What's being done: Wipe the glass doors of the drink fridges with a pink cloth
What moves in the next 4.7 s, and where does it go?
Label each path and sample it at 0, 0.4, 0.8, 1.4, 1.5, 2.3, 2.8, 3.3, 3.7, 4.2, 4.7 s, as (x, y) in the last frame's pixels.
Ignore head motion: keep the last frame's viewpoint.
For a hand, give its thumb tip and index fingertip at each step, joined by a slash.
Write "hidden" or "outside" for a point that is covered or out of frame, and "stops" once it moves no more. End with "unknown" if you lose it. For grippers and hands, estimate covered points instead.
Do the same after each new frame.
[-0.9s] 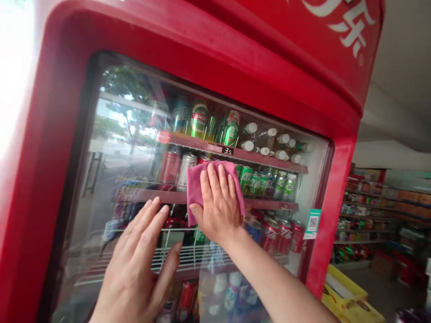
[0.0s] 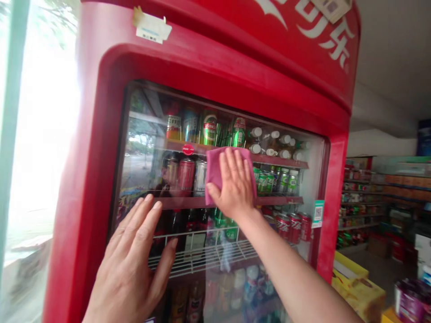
pink cloth with grey backing: (229, 176) (209, 165) (223, 165) (160, 149) (155, 158) (160, 187) (139, 282) (203, 274) (179, 284) (211, 268) (271, 249)
left hand: (168, 240)/(161, 204) (149, 254)/(140, 216) (139, 257)/(124, 216) (113, 287)/(98, 243) (110, 293)/(94, 250) outside/(37, 309) outside/(46, 322) outside/(98, 312) outside/(122, 309) (198, 302)/(198, 264) (246, 276)/(253, 244)
right hand: (211, 182)/(224, 154) (185, 169)/(208, 142) (202, 169)/(218, 141) (132, 155)/(140, 121) (121, 167)/(129, 131) (124, 205)/(139, 168) (105, 304)/(113, 268) (176, 295)/(185, 263) (152, 303)/(168, 268) (192, 300)/(196, 270) (258, 261)/(260, 242)

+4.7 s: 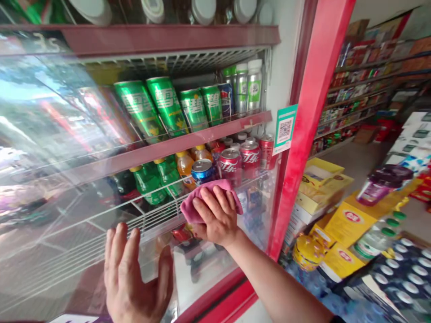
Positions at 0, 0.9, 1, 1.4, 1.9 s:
pink cloth with grey backing: (211, 201) (225, 234) (222, 248) outside outside
left hand: (165, 249)/(133, 233) (195, 287)/(185, 259) (192, 295)/(184, 266) outside outside
right hand: (191, 222)/(191, 201) (228, 241)/(221, 218) (226, 244)/(220, 223) (167, 312)/outside outside

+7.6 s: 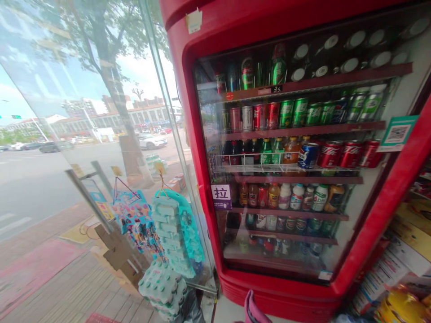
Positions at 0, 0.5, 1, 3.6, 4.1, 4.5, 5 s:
pink cloth with grey backing: hidden outside outside outside (254, 290) (256, 295) (263, 275)

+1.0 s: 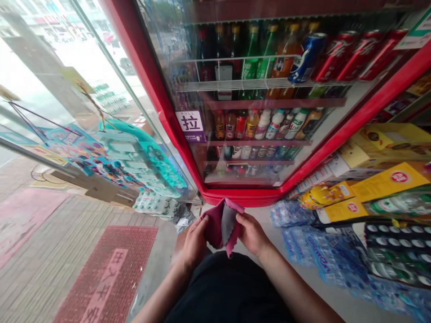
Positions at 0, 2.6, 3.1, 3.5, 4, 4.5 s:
pink cloth with grey backing: (223, 226) (220, 230) (221, 201) (221, 205) (226, 193) (217, 200)
left hand: (210, 216)/(216, 220) (195, 228)/(192, 224) (189, 200)/(187, 202) (188, 195)/(185, 195) (163, 194)/(164, 196) (140, 206)/(146, 209)
right hand: (234, 215)/(231, 215) (246, 219)/(247, 218) (253, 200)/(251, 198) (254, 189)/(255, 187) (275, 180)/(273, 185) (289, 180)/(280, 177)

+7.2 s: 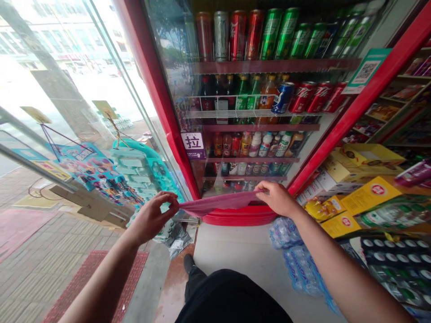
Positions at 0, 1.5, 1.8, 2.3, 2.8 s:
pink cloth with grey backing: (218, 204) (218, 216) (222, 216) (228, 223) (229, 228)
left hand: (181, 211)/(177, 209) (218, 225)/(218, 223) (217, 218)/(218, 221) (214, 218)/(213, 222) (219, 214)/(215, 224)
right hand: (257, 195)/(258, 195) (218, 218)/(219, 222) (227, 223)/(223, 222) (240, 222)/(242, 221) (238, 213)/(237, 220)

